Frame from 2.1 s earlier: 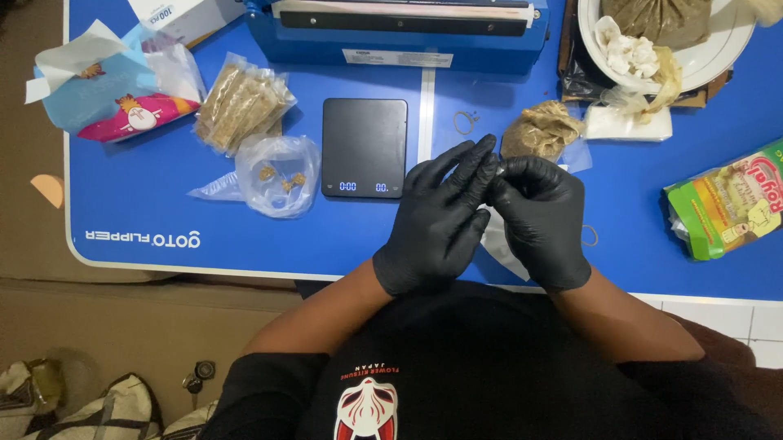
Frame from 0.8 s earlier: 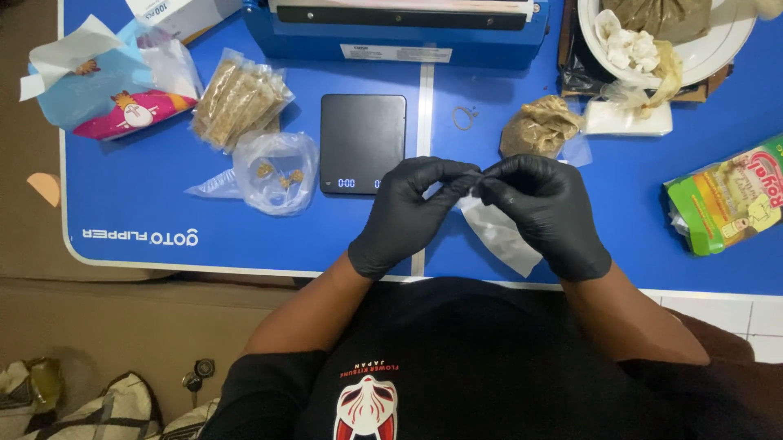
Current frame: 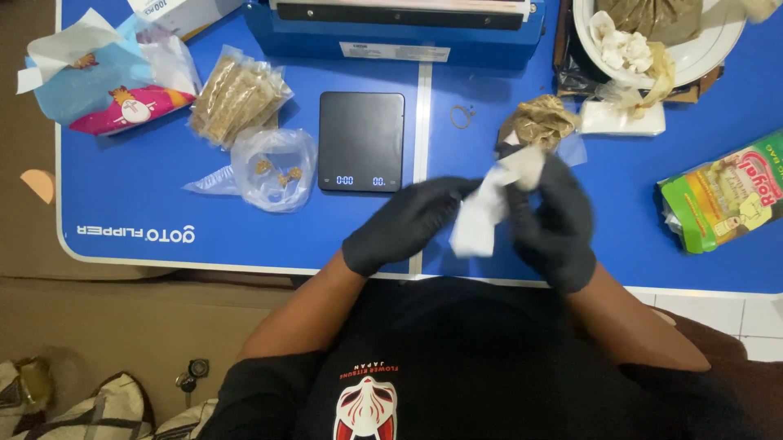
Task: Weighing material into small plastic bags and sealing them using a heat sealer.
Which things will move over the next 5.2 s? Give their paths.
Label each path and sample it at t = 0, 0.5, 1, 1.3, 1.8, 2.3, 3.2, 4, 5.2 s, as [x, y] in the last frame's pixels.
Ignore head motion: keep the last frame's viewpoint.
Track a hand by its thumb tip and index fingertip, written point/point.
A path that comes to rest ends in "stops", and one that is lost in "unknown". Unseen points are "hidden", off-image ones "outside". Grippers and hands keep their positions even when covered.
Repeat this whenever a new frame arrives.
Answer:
small clear plastic bag: hidden hidden hidden hidden [448, 200] [457, 199] [446, 195] [591, 108] outside
crumpled white tissue: [489, 202] [443, 188] [466, 181] [454, 189] [502, 218] [534, 235] stops
left hand: [456, 188]/[486, 181] [454, 160]/[458, 182] [485, 183]/[463, 193] [464, 174]/[465, 209] [353, 140]/[413, 186] [456, 208]/[463, 171] [472, 162]/[466, 155] [592, 105]/[621, 80] [573, 111]/[629, 38]
right hand: [511, 174]/[521, 162] [445, 188]/[443, 161] [452, 171]/[454, 148] [448, 175]/[443, 164] [489, 183]/[496, 183] [505, 176]/[509, 174] [479, 153]/[480, 140] [578, 107]/[585, 82] [598, 65]/[616, 40]

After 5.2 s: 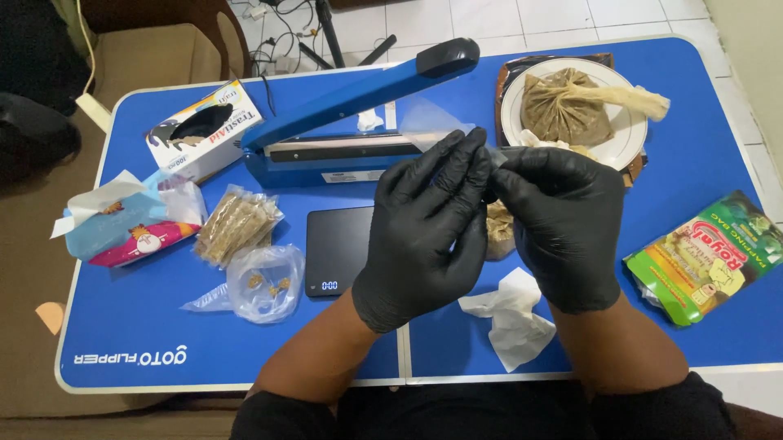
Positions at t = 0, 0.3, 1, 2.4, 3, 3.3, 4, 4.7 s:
small clear plastic bag: [447, 130] [440, 124] [449, 133] [469, 134] [487, 140] [489, 138] [492, 145] [451, 142]
left hand: [478, 208]/[494, 158] [471, 206]/[489, 160] [472, 213]/[490, 166] [486, 223]/[489, 201] [479, 202]/[473, 185] [469, 202]/[468, 185] [459, 201]/[462, 194] [461, 195]/[467, 176]
right hand: [491, 175]/[498, 157] [490, 180]/[496, 157] [496, 176]/[502, 164] [497, 179]/[509, 168] [499, 189]/[502, 185] [484, 190]/[489, 190] [474, 194]/[482, 194] [491, 182]/[497, 171]

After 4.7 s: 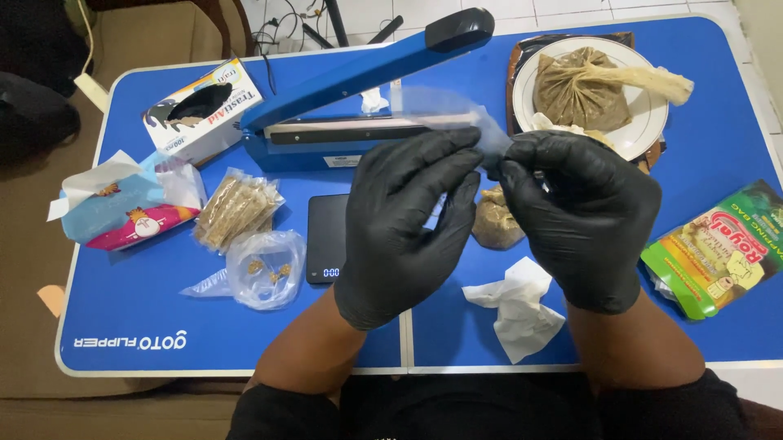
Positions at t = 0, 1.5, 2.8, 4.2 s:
small clear plastic bag: [462, 120] [491, 127] [463, 100] [476, 179]
left hand: [471, 178]/[479, 156] [480, 185]/[486, 172] [479, 183]/[474, 175] [460, 167]/[468, 163]
right hand: [504, 165]/[511, 152] [501, 176]/[511, 161] [490, 175]/[497, 156] [474, 189]/[465, 166]

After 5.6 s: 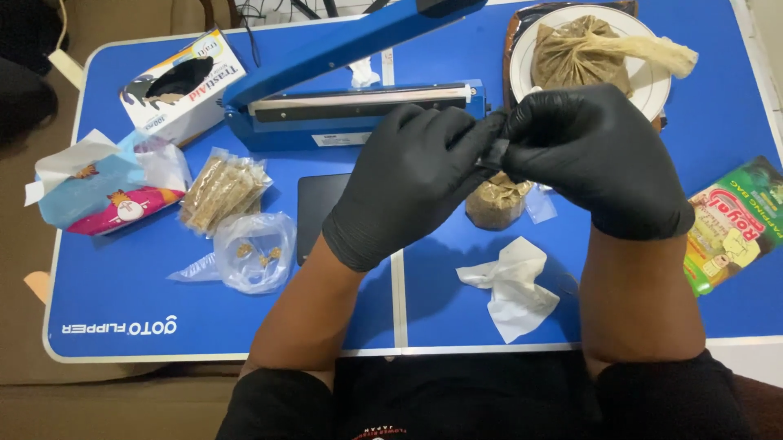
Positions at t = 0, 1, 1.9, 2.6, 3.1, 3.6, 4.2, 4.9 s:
small clear plastic bag: [493, 153] [451, 192] [445, 193] [441, 214] hidden hidden [448, 224] [446, 238]
left hand: [493, 150]/[499, 114] [464, 212]/[465, 179] [449, 224]/[443, 199] [436, 220]/[437, 212] [439, 219]/[439, 213] [437, 220]/[437, 213] [444, 226]/[444, 220] [443, 227]/[462, 214]
right hand: [501, 152]/[489, 148] [467, 204]/[473, 211] [453, 211]/[460, 220] [446, 214]/[453, 221] [461, 213]/[463, 222] [460, 235]/[458, 215] [459, 233]/[454, 217] [475, 228]/[467, 218]

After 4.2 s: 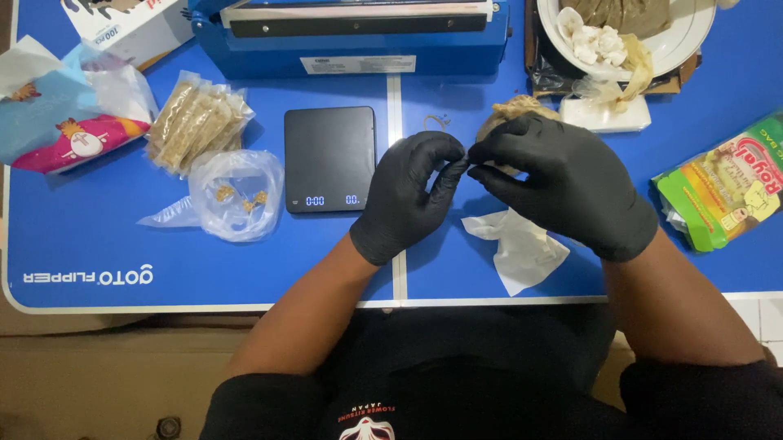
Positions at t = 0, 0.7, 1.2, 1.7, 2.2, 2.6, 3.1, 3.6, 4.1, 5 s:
small clear plastic bag: [466, 163] [462, 179] [468, 172] [458, 146] [458, 145] [456, 147] [453, 154] [451, 159] [454, 173] [439, 205]
piping bag of brown paste: [511, 121] [511, 121] [511, 121] [511, 121] [512, 136] [515, 156] [526, 169] [502, 148] [480, 160] [461, 186]
left hand: [462, 164]/[462, 157] [460, 165]/[481, 152] [463, 170]/[484, 166] [448, 155]/[469, 145] [448, 154]/[466, 144] [447, 152]/[465, 144] [451, 160]/[462, 155] [453, 160]/[464, 163] [452, 169]/[461, 184] [455, 177]/[453, 206]
right hand: [477, 174]/[473, 155] [496, 168]/[489, 156] [501, 169]/[490, 153] [528, 133]/[545, 87] [533, 113]/[533, 96] [521, 126]/[510, 114] [510, 157]/[500, 131] [507, 162]/[497, 130] [496, 170]/[486, 146] [491, 195]/[471, 177]

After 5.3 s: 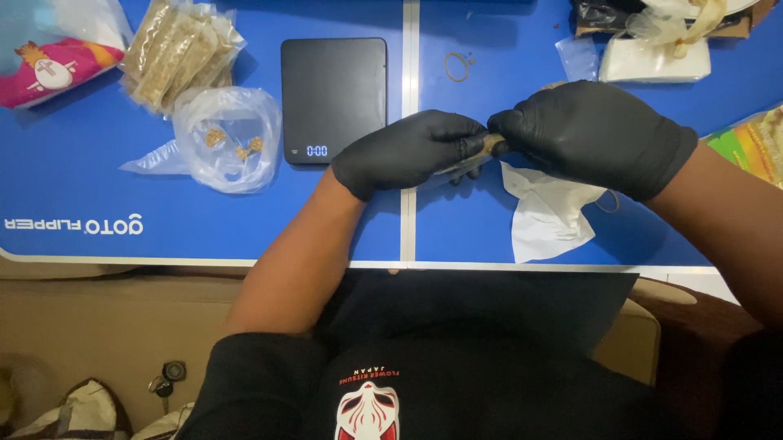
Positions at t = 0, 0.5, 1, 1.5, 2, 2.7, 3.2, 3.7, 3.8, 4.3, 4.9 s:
small clear plastic bag: [462, 163] [467, 160] [457, 165] [452, 171] [453, 174] [453, 168] [455, 173] [459, 167] [462, 164] [449, 132] [457, 107]
piping bag of brown paste: [499, 142] [546, 91] [536, 90] [535, 95] [537, 94] [544, 93] [539, 119] [533, 145] [560, 115] [578, 95] [578, 95]
left hand: [484, 143]/[485, 168] [488, 147]/[489, 166] [481, 146]/[485, 165] [482, 144]/[479, 168] [487, 147]/[487, 169] [491, 156]/[483, 162] [495, 155]/[495, 161] [495, 149]/[499, 154] [493, 141]/[499, 147] [471, 76]/[481, 79] [465, 71]/[475, 41]
right hand: [514, 151]/[502, 133] [513, 141]/[505, 136] [510, 143]/[499, 140] [509, 144]/[505, 145] [499, 146]/[506, 150] [497, 150]/[495, 133] [499, 145]/[496, 134] [524, 124]/[514, 101] [556, 86]/[553, 67] [556, 72]/[546, 20] [470, 97]/[462, 95]

